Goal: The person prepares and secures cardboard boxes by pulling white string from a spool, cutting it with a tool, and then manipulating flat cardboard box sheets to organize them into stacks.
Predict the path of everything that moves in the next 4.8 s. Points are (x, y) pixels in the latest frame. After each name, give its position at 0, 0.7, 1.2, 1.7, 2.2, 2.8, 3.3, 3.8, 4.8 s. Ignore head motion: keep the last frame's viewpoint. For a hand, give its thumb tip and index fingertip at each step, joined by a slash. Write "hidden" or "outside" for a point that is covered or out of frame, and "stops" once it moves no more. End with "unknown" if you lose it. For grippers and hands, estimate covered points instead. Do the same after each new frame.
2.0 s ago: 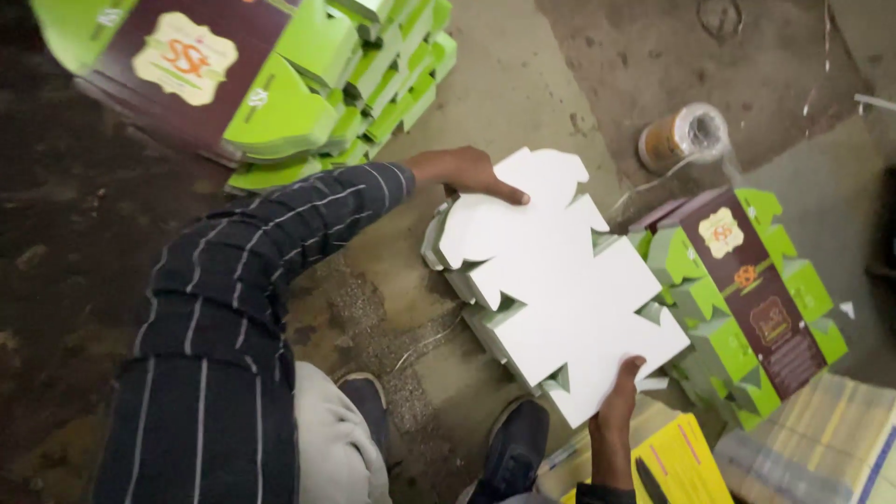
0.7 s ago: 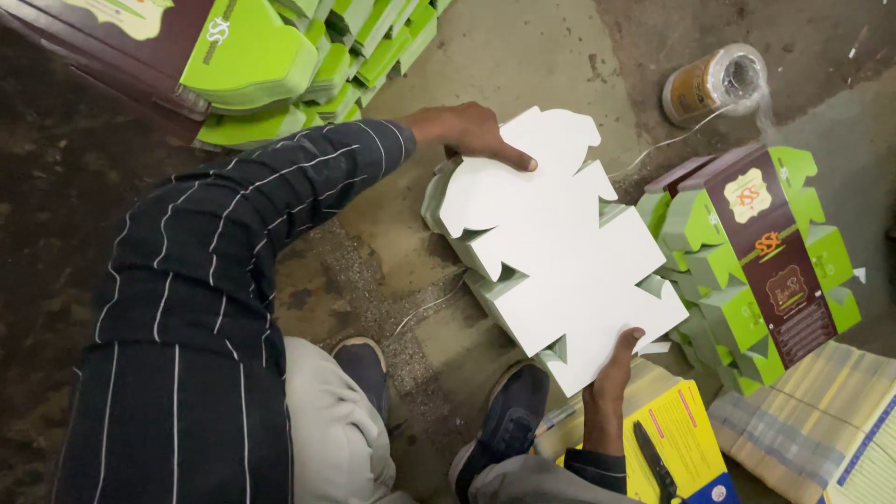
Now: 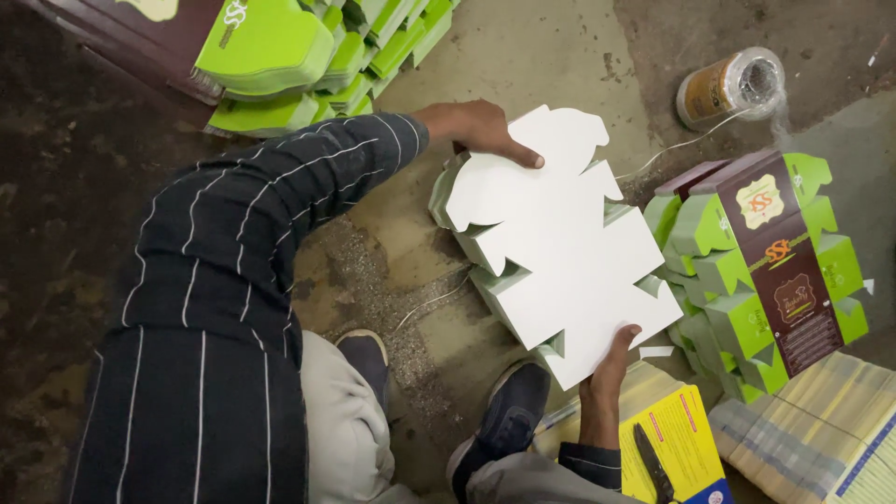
stack of white-backed die-cut box sheets: (557, 245) (550, 237) (544, 237) (539, 240) (529, 238) (524, 229) (538, 237) stops
left hand: (533, 168)/(490, 154) (535, 59)/(509, 100) (524, 110)/(508, 130) (424, 92)/(427, 100) (383, 186)/(400, 192) (387, 171)/(402, 180) (413, 248)/(418, 251) (494, 288)/(493, 297) (561, 367)/(546, 386)
right hand: (638, 331)/(612, 312) (677, 349)/(657, 335) (650, 328)/(599, 300) (654, 353)/(623, 350) (587, 66)/(547, 104) (572, 66)/(542, 114) (673, 126)/(656, 122) (620, 207)/(625, 226) (649, 278)/(637, 286)

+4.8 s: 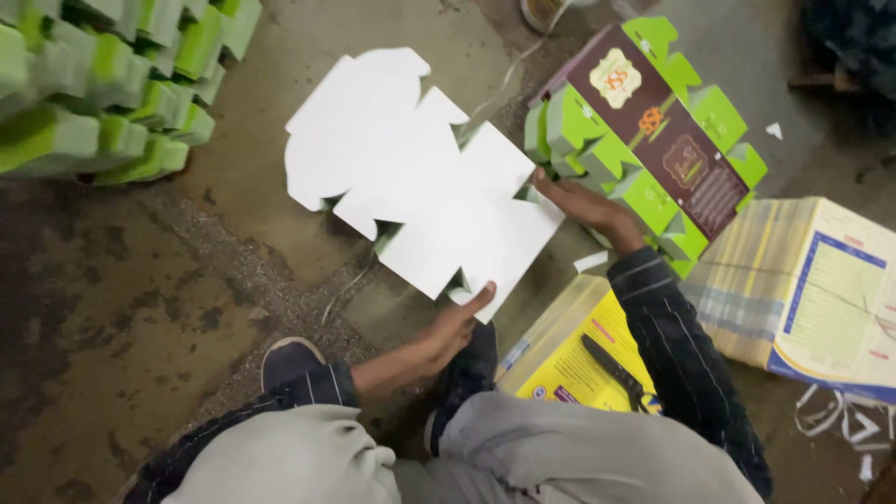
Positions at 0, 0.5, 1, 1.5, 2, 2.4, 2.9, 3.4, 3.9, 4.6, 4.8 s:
stack of white-backed die-cut box sheets: (417, 179) (424, 197) stops
single green and brown box sheet with white back: (654, 129) (654, 129) (655, 139) (859, 166) (676, 153) (671, 152) (651, 157) (646, 151) (634, 151) (674, 155) (657, 112)
stack of green and brown die-cut box sheets: (647, 137) (647, 137) (647, 137) (647, 137) (647, 137) (647, 137) (647, 165) (642, 158) (629, 159) (664, 164) (648, 124)
left hand: (488, 291)/(493, 316) (468, 366)/(472, 330) (544, 134)/(523, 103) (574, 13)/(555, 14) (590, 100)/(588, 48) (575, 103)/(590, 51) (580, 71)/(553, 84) (570, 66)/(555, 78) (563, 62)/(546, 75) (575, 49)/(558, 58) outside
right hand: (538, 175)/(547, 189) (636, 168)/(656, 130) (695, 140)/(744, 100) (861, 222)/(892, 215) (644, 216)/(658, 217) (659, 216)/(669, 215) (733, 232)/(755, 236) (717, 225)/(717, 228) (709, 225)/(708, 231) (744, 231)/(736, 230) (735, 245)/(723, 231)

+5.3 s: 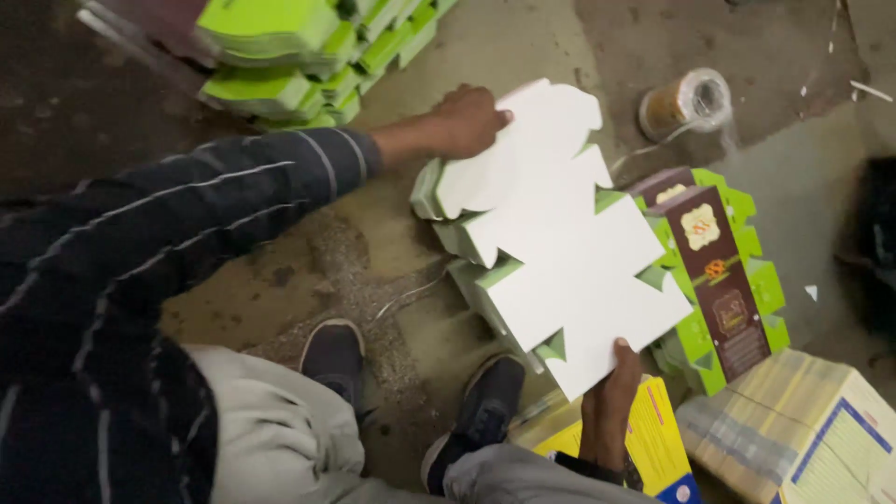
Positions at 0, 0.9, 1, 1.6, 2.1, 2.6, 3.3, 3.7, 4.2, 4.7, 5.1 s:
single green and brown box sheet with white back: (560, 235) (555, 243) (556, 242) (563, 236) (594, 244) (599, 245) (669, 268) (739, 270) (749, 277) (749, 277) (614, 251)
stack of green and brown die-cut box sheets: (553, 242) (548, 249) (549, 248) (557, 242) (588, 248) (593, 249) (663, 271) (734, 274) (745, 282) (745, 282) (610, 256)
left hand: (509, 120)/(480, 128) (508, 133)/(482, 133) (505, 132)/(479, 135) (505, 129)/(476, 121) (504, 135)/(477, 127) (505, 134)/(479, 129) (556, 122)/(496, 145) (574, 123)/(498, 148) (580, 115)/(544, 69) (505, 401)/(501, 408) (524, 367)/(533, 366)
right hand: (623, 346)/(613, 330) (626, 344)/(615, 330) (627, 342)/(615, 328) (630, 339)/(617, 326) (636, 344)/(616, 328) (655, 363)/(642, 350) (667, 358)/(611, 331) (684, 354)/(616, 321) (669, 370)/(674, 356) (645, 316)/(634, 308) (657, 286)/(646, 298)

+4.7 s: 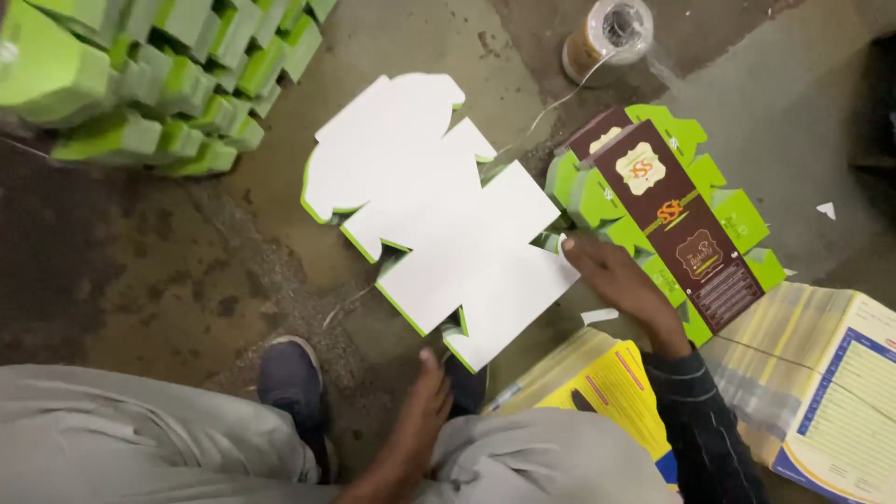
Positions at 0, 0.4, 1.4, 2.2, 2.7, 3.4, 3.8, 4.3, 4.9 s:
single green and brown box sheet with white back: (437, 217) (428, 188) (389, 153) (400, 180) (360, 209) stops
stack of green and brown die-cut box sheets: (433, 224) (424, 195) (387, 162) (395, 189) (352, 219) stops
left hand: (423, 359)/(440, 363) (438, 322)/(468, 318) (231, 436)/(278, 424) (224, 109)/(279, 123) (184, 148)/(244, 162) (245, 170)/(251, 157) (285, 199)/(252, 146) (277, 199)/(241, 145) (282, 200)/(243, 156)
right hand: (569, 250)/(567, 241) (577, 214)/(584, 227) (568, 71)/(554, 79) outside/(400, 41) outside/(428, 39) outside/(421, 58) outside/(414, 36) outside/(428, 42) (395, 1)/(420, 68)

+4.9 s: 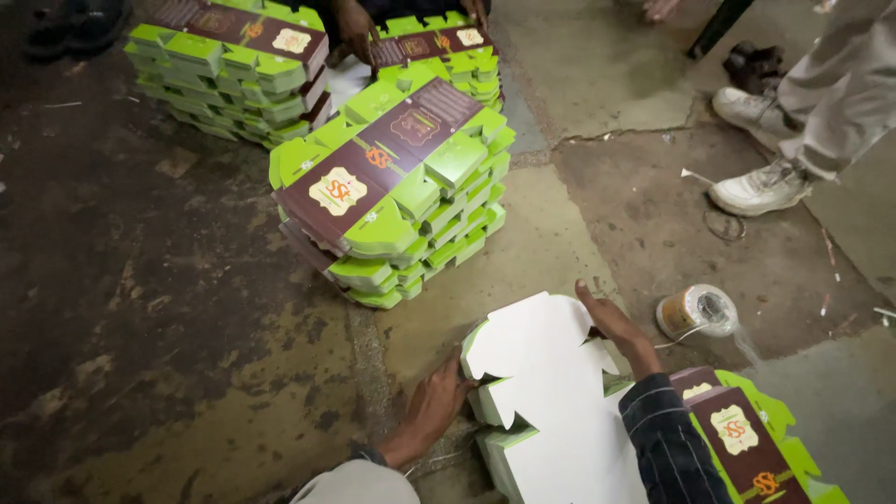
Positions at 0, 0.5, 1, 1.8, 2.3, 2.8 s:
right hand: (581, 283)/(575, 319) (578, 284)/(579, 308) (574, 280)/(573, 315) (592, 280)/(586, 286) (588, 339)/(583, 306) outside/(414, 463)

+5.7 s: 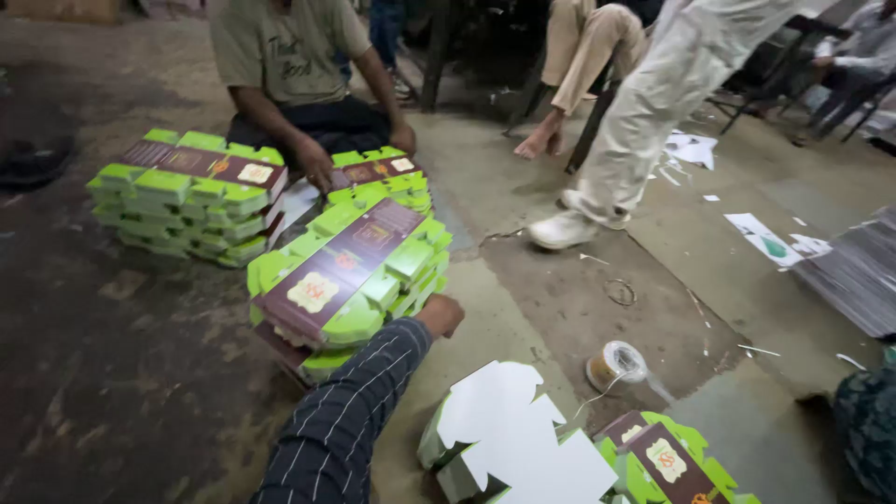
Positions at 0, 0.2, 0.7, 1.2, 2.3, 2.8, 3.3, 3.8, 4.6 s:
white string: hidden hidden hidden hidden (517, 411) (523, 410) (522, 417) (520, 425) (507, 474)
left hand: (440, 335)/(445, 325) (440, 335)/(445, 326) (445, 334)/(448, 323) (443, 332)/(447, 323) (461, 336)/(465, 326) (456, 338)/(459, 328) (471, 328)/(469, 322) (496, 392)/(495, 356) (480, 395)/(467, 377)

